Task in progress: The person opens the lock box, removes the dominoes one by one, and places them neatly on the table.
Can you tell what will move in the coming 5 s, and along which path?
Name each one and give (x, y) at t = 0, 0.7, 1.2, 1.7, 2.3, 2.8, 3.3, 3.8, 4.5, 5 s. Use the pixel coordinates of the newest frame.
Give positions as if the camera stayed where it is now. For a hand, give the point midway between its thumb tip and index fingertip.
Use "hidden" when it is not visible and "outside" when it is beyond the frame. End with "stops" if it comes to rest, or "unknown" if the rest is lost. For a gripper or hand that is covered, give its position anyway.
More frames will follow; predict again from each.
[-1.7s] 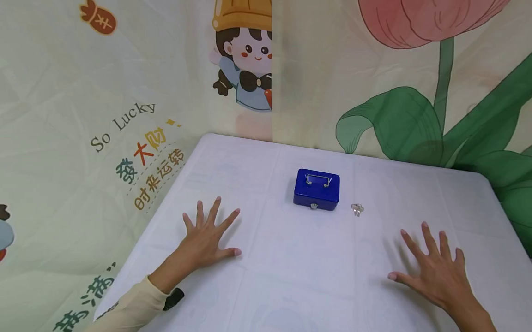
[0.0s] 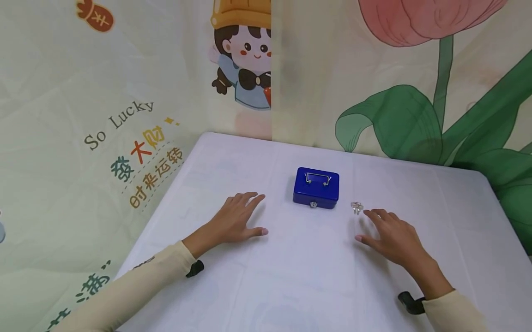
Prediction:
left hand: (253, 212) (268, 198) (278, 190) (283, 185) (286, 185) stops
right hand: (346, 224) (332, 215) (332, 210) (339, 205) (338, 208) (339, 208) (337, 210) stops

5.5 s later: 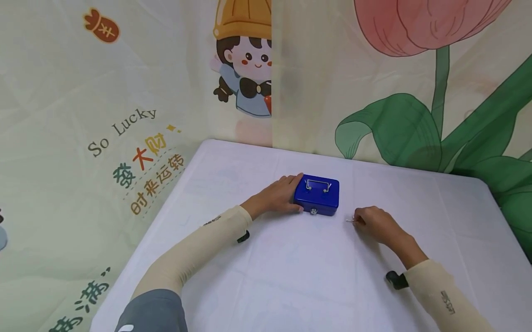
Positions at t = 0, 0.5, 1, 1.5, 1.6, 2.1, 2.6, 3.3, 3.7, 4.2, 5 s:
small silver keys on a ring: (350, 219) (341, 220) (331, 219) (321, 218) (319, 218) (316, 218) (315, 217) stops
right hand: (338, 223) (328, 222) (316, 223) (307, 223) (305, 223) (302, 222) (302, 221) (296, 222) stops

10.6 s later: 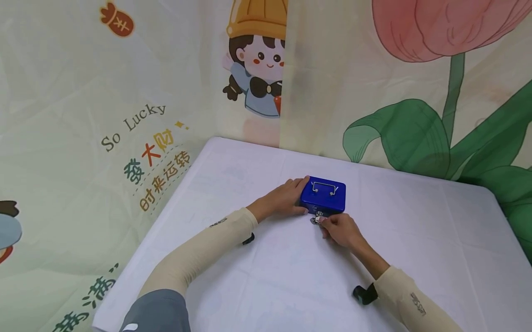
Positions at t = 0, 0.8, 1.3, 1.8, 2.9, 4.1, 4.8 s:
right hand: (307, 222) (322, 206) (324, 196) stops

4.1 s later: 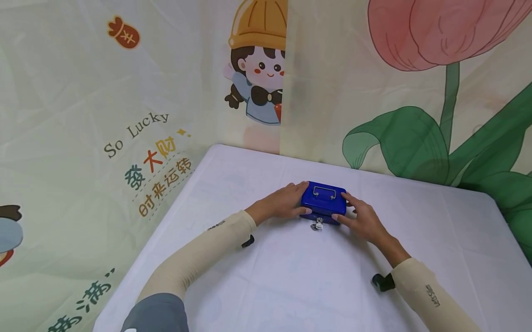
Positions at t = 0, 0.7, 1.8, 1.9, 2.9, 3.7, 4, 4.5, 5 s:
left hand: (296, 196) (296, 194) (297, 188) (297, 188) (296, 186) (295, 179) (294, 176) (294, 174) (294, 171)
right hand: (322, 203) (323, 201) (326, 196) (326, 197) (327, 195) (328, 188) (330, 185) (333, 182) (333, 179)

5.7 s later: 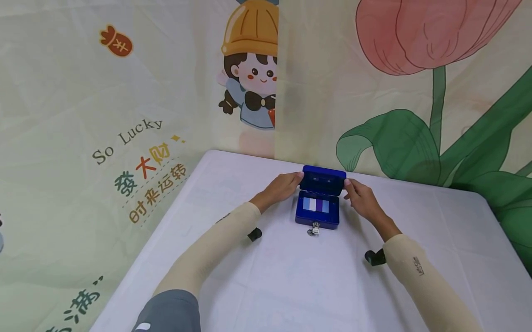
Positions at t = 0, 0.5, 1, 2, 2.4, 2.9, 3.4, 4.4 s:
left hand: (289, 173) (289, 173) (289, 178) (286, 187) (285, 196) (286, 203) (288, 207) (286, 210)
right hand: (329, 180) (328, 178) (327, 180) (331, 184) (324, 190) (305, 201) (297, 207) (290, 209)

